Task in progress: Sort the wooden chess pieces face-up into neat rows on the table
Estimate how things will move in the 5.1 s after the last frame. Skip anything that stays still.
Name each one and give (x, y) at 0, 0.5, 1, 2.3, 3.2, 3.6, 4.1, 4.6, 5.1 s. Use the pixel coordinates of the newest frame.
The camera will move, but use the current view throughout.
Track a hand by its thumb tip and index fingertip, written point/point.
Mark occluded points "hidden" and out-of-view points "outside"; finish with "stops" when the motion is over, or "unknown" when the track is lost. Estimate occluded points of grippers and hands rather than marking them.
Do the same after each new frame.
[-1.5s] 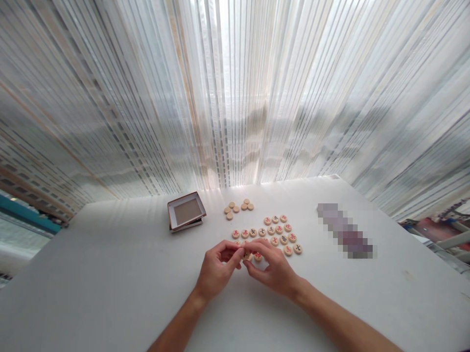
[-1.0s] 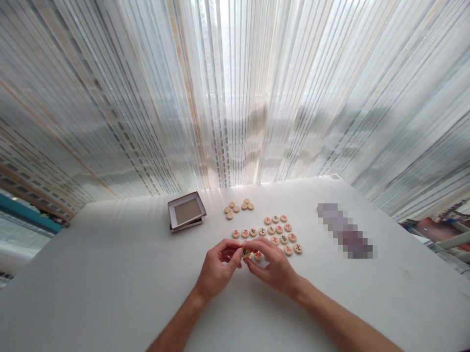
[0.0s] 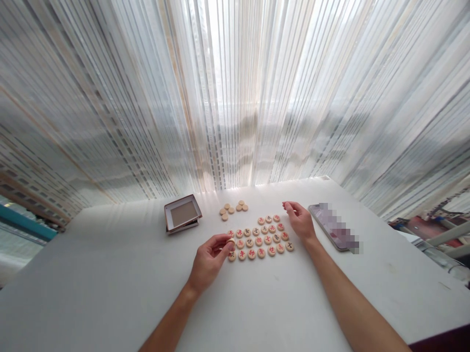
round wooden chess piece: (231, 241) (237, 232) (256, 216) (254, 220) stops
round wooden chess piece: (225, 217) (225, 217) (225, 217) (225, 217) (225, 217) (226, 218) (230, 210) (251, 225) (241, 241)
left hand: (233, 244)/(232, 238) (239, 234)/(236, 230) (260, 216)/(256, 216) (257, 218)/(255, 219) (228, 207)/(225, 207) (227, 218)/(223, 216) (232, 213)/(231, 208) (253, 229)/(254, 224) (247, 246)/(243, 239)
right hand: (287, 203)/(283, 203) (284, 206)/(280, 208) (286, 205)/(281, 207) (284, 207)/(280, 207) (284, 207)/(280, 207) (283, 206)/(280, 207) (284, 206)/(280, 205) (257, 235)/(251, 227) (248, 248)/(240, 244)

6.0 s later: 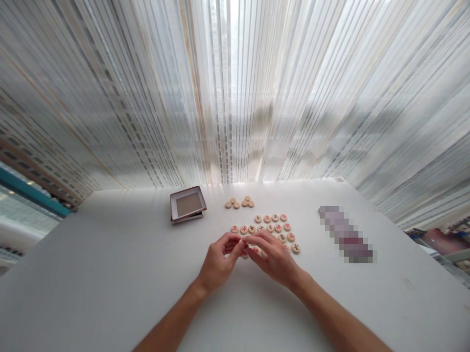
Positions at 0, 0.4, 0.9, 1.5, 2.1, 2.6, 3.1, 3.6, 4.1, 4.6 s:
left hand: (245, 244)/(245, 242) (244, 244)/(244, 239) (245, 247)/(242, 241) (244, 244)/(244, 243) (245, 248)/(243, 243) (244, 248)/(244, 244) (245, 253)/(247, 242) stops

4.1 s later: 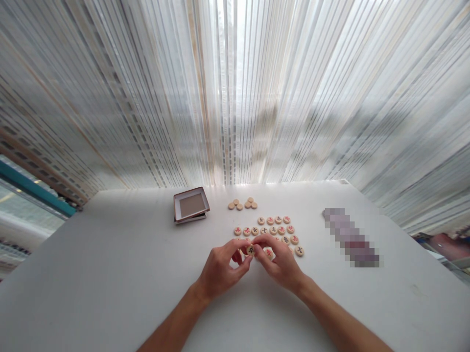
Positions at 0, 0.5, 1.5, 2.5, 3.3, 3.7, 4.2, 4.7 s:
round wooden chess piece: (250, 250) (250, 250) (243, 239) (240, 238) (239, 237) (239, 236) (239, 235) (240, 231)
left hand: (248, 258)/(251, 246) (250, 258)/(251, 248) (244, 246)/(242, 235) (243, 244)/(240, 233) (242, 244)/(240, 233) (242, 243)/(240, 233) (242, 243)/(240, 232) (245, 235)/(239, 229)
right hand: (256, 247)/(253, 246) (252, 252)/(253, 249) (271, 235)/(259, 225) (289, 225)/(278, 217) (298, 224)/(286, 221) (297, 223)/(286, 218) (300, 220)/(290, 213) (305, 213)/(298, 208)

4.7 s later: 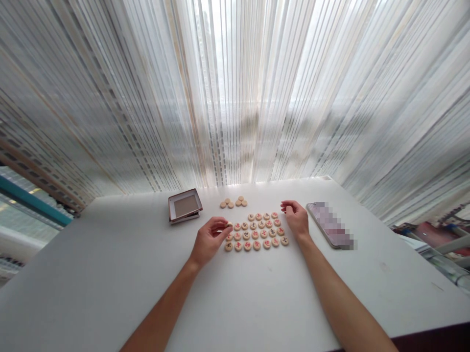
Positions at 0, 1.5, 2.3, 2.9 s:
round wooden chess piece: (229, 226) (244, 217) stops
left hand: (233, 228)/(228, 224) (248, 215)/(247, 215) (246, 206)/(250, 203) (248, 205)/(249, 207)

